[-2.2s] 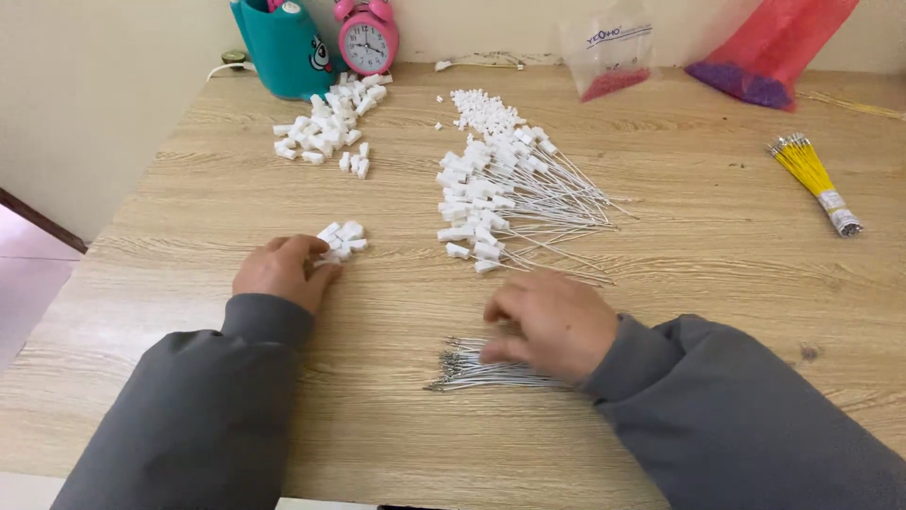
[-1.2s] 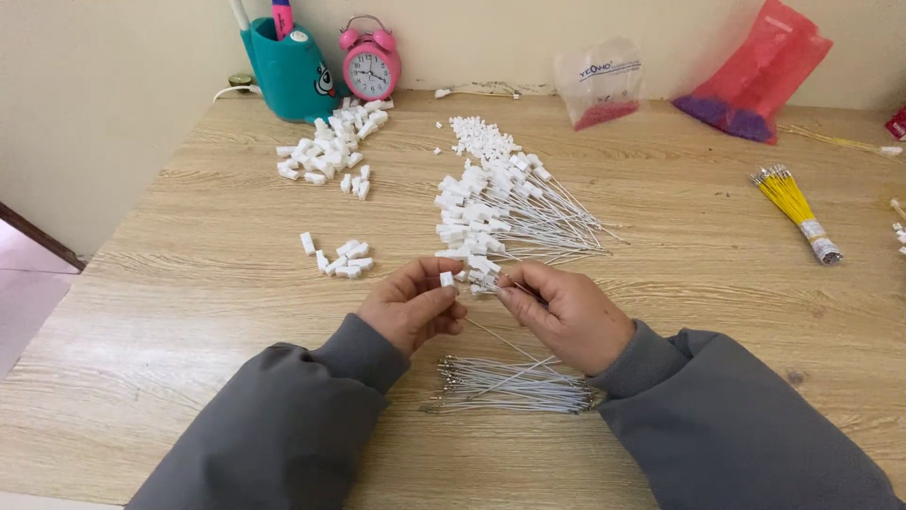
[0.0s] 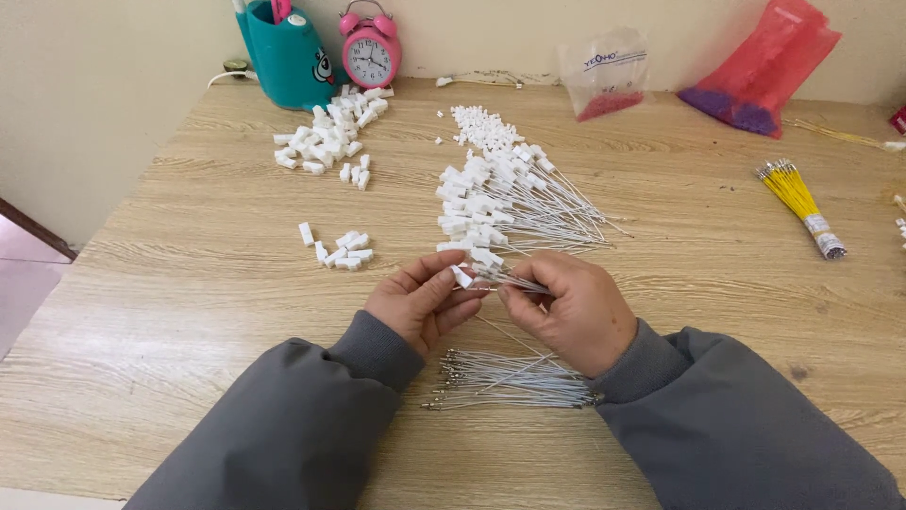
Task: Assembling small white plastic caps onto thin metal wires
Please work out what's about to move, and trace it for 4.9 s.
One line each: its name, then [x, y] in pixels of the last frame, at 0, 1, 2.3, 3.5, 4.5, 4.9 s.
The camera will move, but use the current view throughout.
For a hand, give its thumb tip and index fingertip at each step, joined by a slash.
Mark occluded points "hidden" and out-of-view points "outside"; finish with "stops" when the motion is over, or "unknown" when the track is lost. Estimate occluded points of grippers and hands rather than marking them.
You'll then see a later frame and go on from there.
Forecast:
small bunch of thin wires: [518, 283] [520, 280] [535, 249] [532, 272] stops
white plastic cap: [306, 234] [306, 234] hidden [496, 277] [480, 262] [485, 260]
left hand: [452, 273]/[462, 258] [453, 275]/[457, 262] [320, 229]/[286, 223] [485, 276]/[488, 267] [465, 261]/[464, 248] [468, 261]/[461, 256]
right hand: [503, 292]/[509, 290] [506, 280]/[515, 284] [531, 252]/[518, 245] [510, 274]/[511, 277] [519, 279]/[523, 281] [521, 278]/[525, 280]

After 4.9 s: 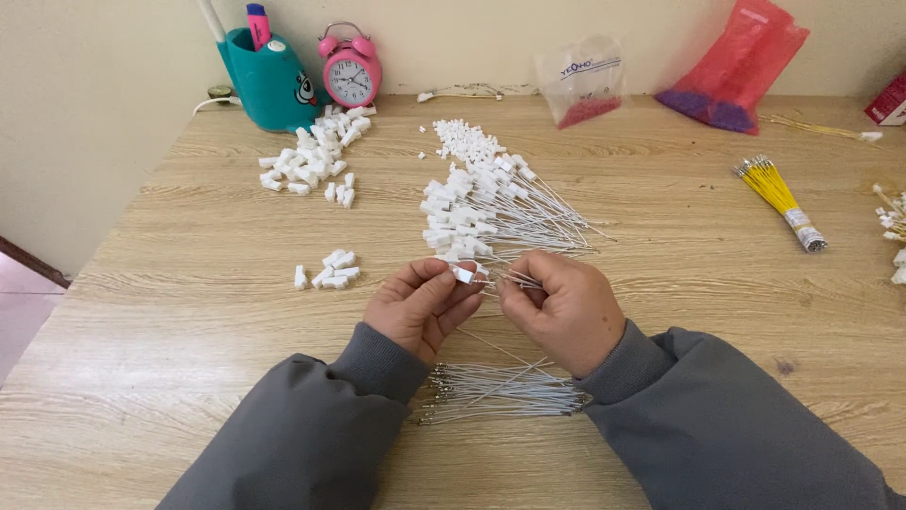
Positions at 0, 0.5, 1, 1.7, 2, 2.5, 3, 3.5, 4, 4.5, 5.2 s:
small bunch of thin wires: [515, 282] [513, 286] [505, 291] [518, 248] [522, 266] [527, 271] [519, 281] [518, 282] [516, 287] [508, 292] [503, 286]
white plastic cap: [300, 276] [300, 276] [300, 276] [308, 268] [311, 265] [315, 261] [454, 282] [458, 284] [461, 289] stops
left hand: [451, 274]/[445, 269] [457, 278]/[451, 274] [467, 282]/[457, 277] [303, 265]/[289, 261] [308, 277]/[288, 271] [314, 272]/[308, 259] [441, 282]/[454, 271] [442, 284]/[455, 273] [448, 288]/[463, 277] [448, 287]/[462, 278] [444, 286]/[450, 268]
right hand: [502, 288]/[507, 290] [492, 289]/[494, 289] [491, 290]/[492, 285] [519, 264]/[510, 244] [507, 269]/[508, 265] [503, 272]/[506, 269] [504, 285]/[508, 292] [504, 286]/[506, 287] [498, 288]/[501, 292] [497, 294]/[499, 296] [492, 288]/[486, 289]

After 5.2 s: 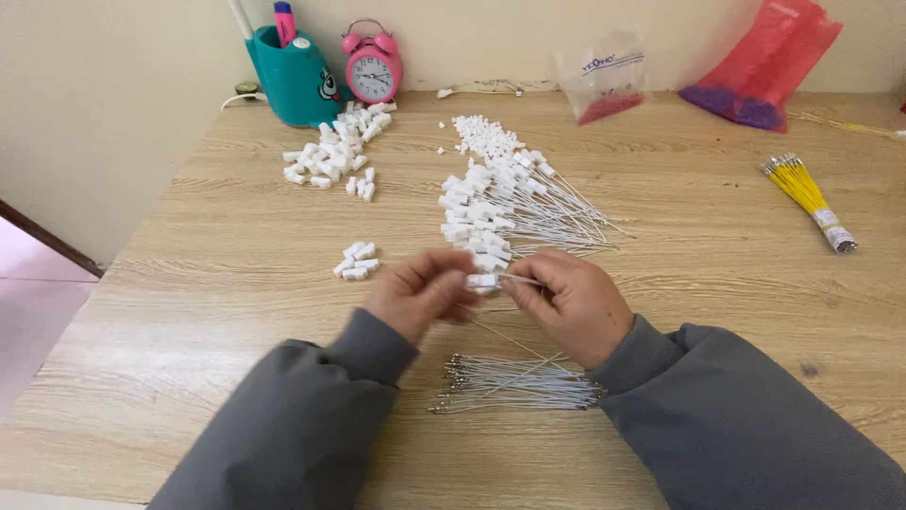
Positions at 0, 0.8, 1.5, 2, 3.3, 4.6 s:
small bunch of thin wires: [521, 279] [539, 256] [532, 270] [528, 274] [522, 280] [525, 244]
white plastic cap: hidden hidden [435, 272] [470, 267] [483, 275] hidden
left hand: [462, 279]/[468, 261] [362, 286]/[362, 279] [438, 287]/[434, 266] [461, 268]/[464, 257] [471, 274]/[473, 268] [382, 267]/[380, 263]
right hand: [509, 281]/[503, 282] [533, 260]/[528, 253] [522, 282]/[519, 274] [520, 275]/[514, 271] [515, 278]/[510, 278] [527, 256]/[522, 236]

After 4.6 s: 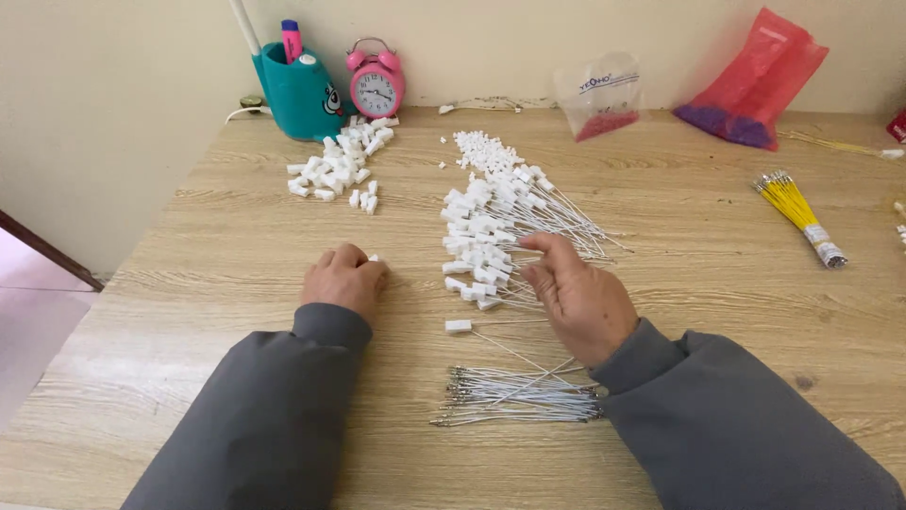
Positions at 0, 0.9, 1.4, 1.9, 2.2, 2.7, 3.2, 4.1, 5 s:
small bunch of thin wires: [527, 256] [520, 280] [519, 282] [524, 288] [523, 292] hidden hidden hidden hidden
large bundle of thin wires: [521, 395] [521, 395] [521, 395] [521, 395] [521, 395] [521, 395] [516, 390] [514, 399] [506, 358]
wire with white cap: [510, 350] [510, 350] [510, 350] [510, 350] [510, 350] [510, 350] [500, 330] [502, 339] [502, 339]
white plastic cap: [374, 259] [473, 274] [473, 273] [480, 278] [489, 285] hidden hidden hidden hidden
left hand: [384, 278]/[381, 274] [456, 269]/[468, 263] [454, 267]/[465, 262] [463, 275]/[472, 268] [477, 280]/[484, 273] [469, 270]/[464, 258] [462, 315]/[459, 301] [412, 348]/[417, 334] [417, 292]/[448, 279]
right hand: [528, 269]/[524, 249] [517, 285]/[513, 287] [522, 284]/[521, 294] [516, 288]/[513, 289] [510, 293]/[509, 292] [515, 325]/[523, 315] [514, 417]/[523, 362] [532, 404]/[532, 394] [506, 361]/[508, 367]

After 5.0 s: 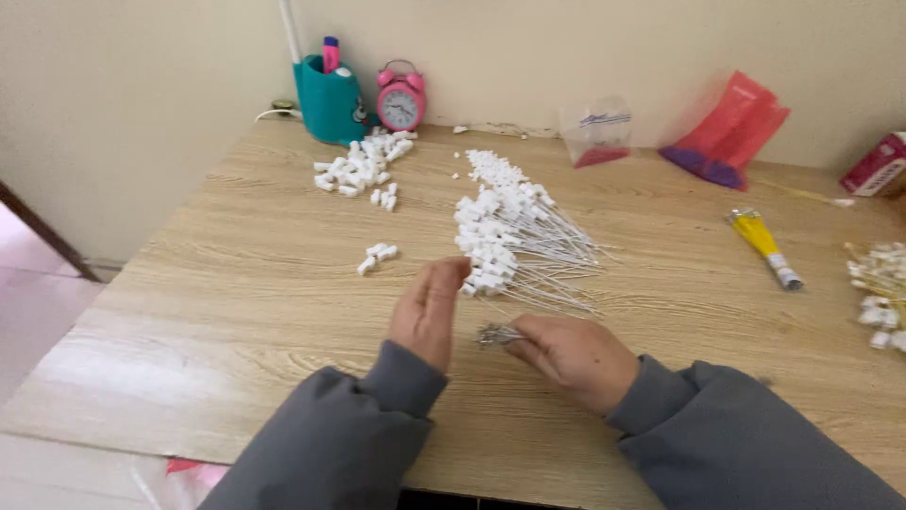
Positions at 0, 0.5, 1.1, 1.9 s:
large bundle of thin wires: [512, 336] [532, 304] [547, 288] [553, 290]
white plastic cap: [367, 265] [368, 266] [413, 276] [489, 294]
left hand: [447, 264]/[469, 260] [377, 272]/[354, 255] [494, 308]/[504, 294] [480, 301]/[493, 281]
right hand: [512, 339]/[512, 346] [514, 319]/[532, 325] [522, 299]/[526, 306] [527, 306]/[524, 304]

